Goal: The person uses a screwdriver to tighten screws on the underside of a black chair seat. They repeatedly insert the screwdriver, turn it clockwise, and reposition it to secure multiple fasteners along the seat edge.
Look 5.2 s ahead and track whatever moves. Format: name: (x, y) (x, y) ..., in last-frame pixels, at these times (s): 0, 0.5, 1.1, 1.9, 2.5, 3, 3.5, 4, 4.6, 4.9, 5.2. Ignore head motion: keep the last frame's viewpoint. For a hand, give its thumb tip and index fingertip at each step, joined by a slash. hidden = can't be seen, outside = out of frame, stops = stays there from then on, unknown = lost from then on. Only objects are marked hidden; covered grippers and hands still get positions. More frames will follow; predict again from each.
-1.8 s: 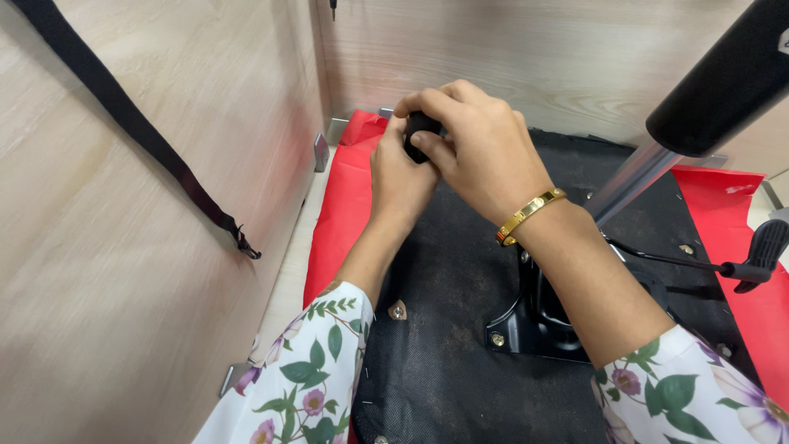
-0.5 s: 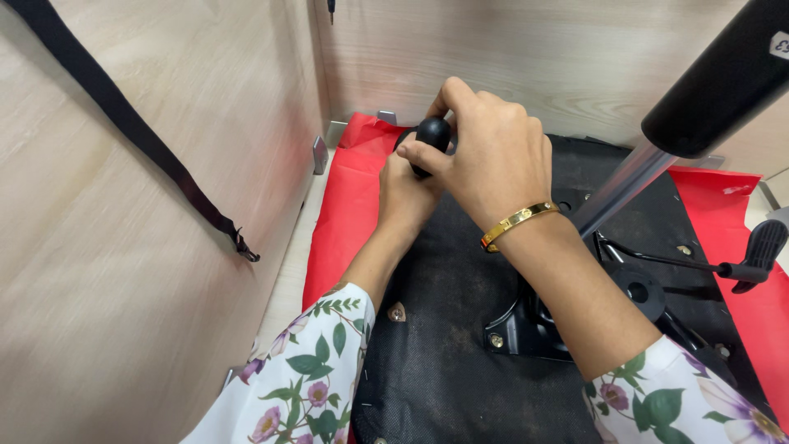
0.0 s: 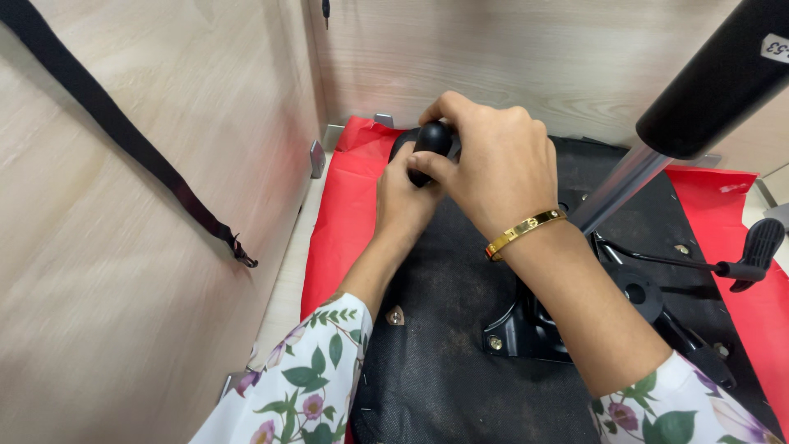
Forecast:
black and red screwdriver: (424, 160) (406, 168) (401, 163) (423, 164) (431, 159) (424, 166) (419, 162) (427, 163) (425, 163) (428, 160) (433, 162)
left hand: (450, 166)/(434, 157) (427, 177)/(428, 178) (428, 172)/(428, 181) (441, 173)/(431, 169) (404, 222)/(401, 193) (402, 220)/(403, 199) (403, 219)/(406, 213) stops
right hand: (416, 157)/(432, 121) (404, 169)/(392, 139) (397, 158)/(379, 124) (427, 146)/(423, 114) (449, 141)/(426, 108) (404, 144)/(446, 134) (408, 149)/(433, 127) (419, 134)/(448, 116) (410, 134)/(440, 115) (417, 132)/(446, 119) (421, 132)/(450, 118)

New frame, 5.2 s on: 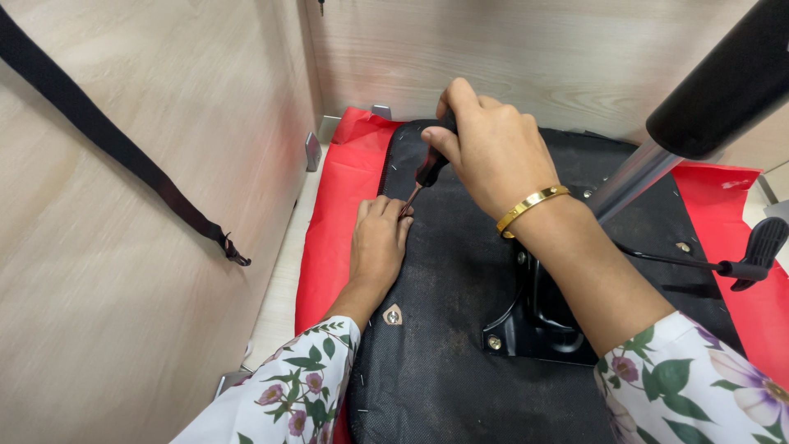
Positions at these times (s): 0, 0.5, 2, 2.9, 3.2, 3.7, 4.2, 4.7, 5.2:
black and red screwdriver: (434, 159) (428, 163) (419, 157) (404, 161) (419, 161) (422, 162) (430, 166) (434, 158) (422, 161)
right hand: (422, 128)/(452, 114) (407, 140)/(462, 124) (420, 144)/(426, 100) (378, 153)/(405, 117) (402, 136)/(427, 100) (411, 148)/(460, 123) (421, 143)/(460, 135) (430, 139)/(469, 119) (412, 135)/(427, 111)

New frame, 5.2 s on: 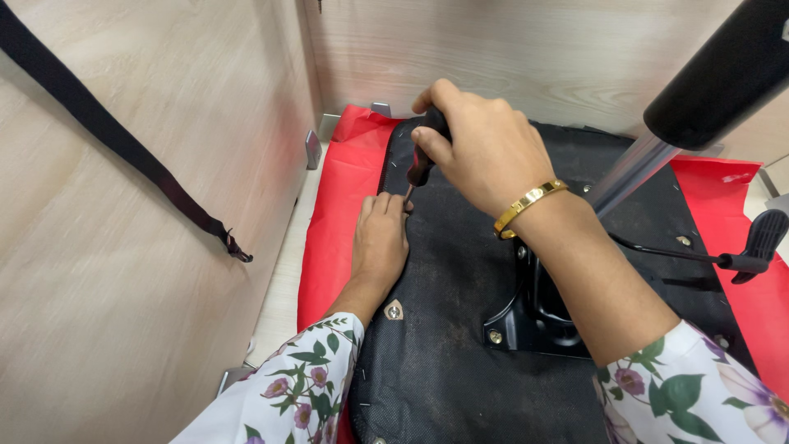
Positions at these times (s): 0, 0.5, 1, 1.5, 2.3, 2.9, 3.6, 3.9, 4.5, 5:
right hand: (413, 132)/(427, 108) (432, 143)/(450, 113) (425, 134)/(454, 104) (424, 138)/(437, 113) (409, 127)/(425, 90) (409, 134)/(448, 126) (407, 140)/(426, 110) (392, 160)/(404, 135) (395, 141)/(429, 114) (402, 157)/(403, 107)

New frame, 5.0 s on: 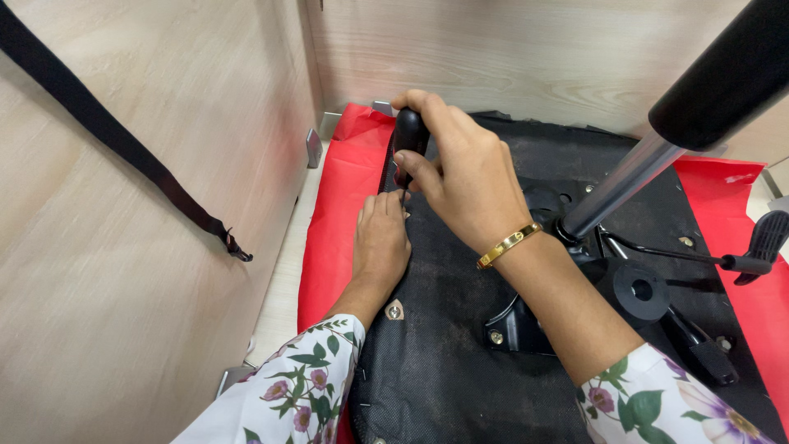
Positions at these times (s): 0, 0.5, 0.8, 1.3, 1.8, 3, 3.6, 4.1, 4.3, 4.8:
black and red screwdriver: (408, 154) (411, 168) (416, 159) (436, 162) (508, 191) (457, 259) (457, 266) (441, 265) (433, 262) (430, 260)
left hand: (403, 213)/(401, 197) (404, 210)/(400, 204) (397, 216)/(399, 202) (400, 214)/(405, 198) (401, 212)/(402, 201) (393, 307)/(390, 303) (395, 307)/(386, 292) (396, 309)/(389, 302) stops
right hand: (399, 157)/(401, 106) (399, 191)/(394, 132) (405, 177)/(406, 129) (426, 158)/(461, 132) (506, 175)/(544, 161) (467, 236)/(494, 213) (473, 238)/(499, 215) (451, 241)/(469, 214) (440, 249)/(451, 218) (435, 251)/(442, 217)

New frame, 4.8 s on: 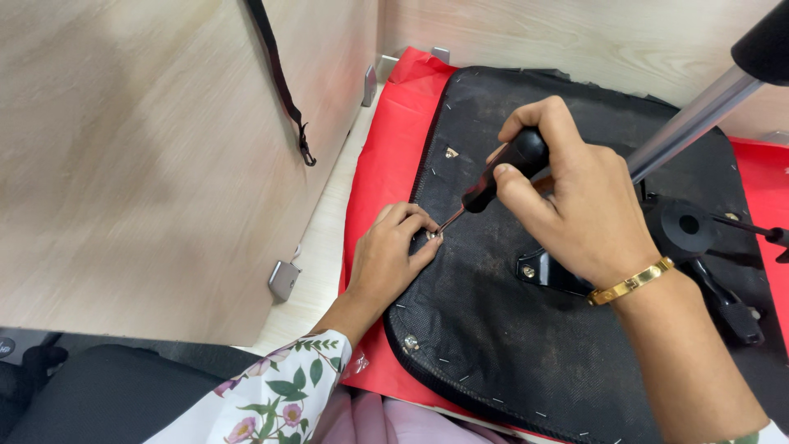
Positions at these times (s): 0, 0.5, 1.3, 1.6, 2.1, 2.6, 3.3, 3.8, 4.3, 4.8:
black and red screwdriver: (496, 179) (468, 165) (485, 171) (486, 171) (476, 180) (478, 168) (480, 156) (461, 155) (474, 160) (466, 168)
right hand: (503, 169)/(516, 134) (452, 142)/(479, 124) (468, 137)/(493, 139) (470, 146)/(491, 138) (452, 174)/(463, 160) (462, 120)/(492, 99) (487, 115)/(481, 90) (474, 109)/(462, 83) (473, 111)/(481, 90) (450, 139)/(463, 119)

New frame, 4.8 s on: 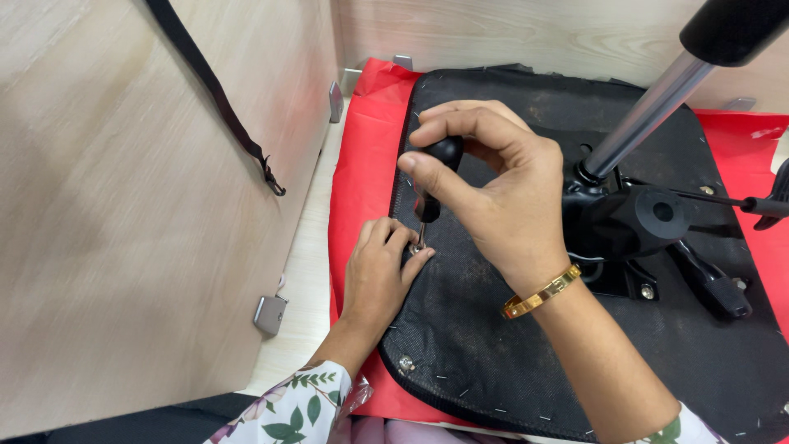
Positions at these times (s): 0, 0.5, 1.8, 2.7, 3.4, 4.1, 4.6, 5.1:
black and red screwdriver: (432, 189) (426, 189) (416, 181) (442, 177) (435, 184) (430, 178) (444, 174) (443, 177)
right hand: (412, 162)/(422, 141) (428, 158)/(419, 147) (386, 167)/(403, 131) (465, 131)/(442, 110) (427, 148)/(428, 133) (390, 173)/(406, 140) (418, 162)/(450, 159) (447, 136)/(441, 118)

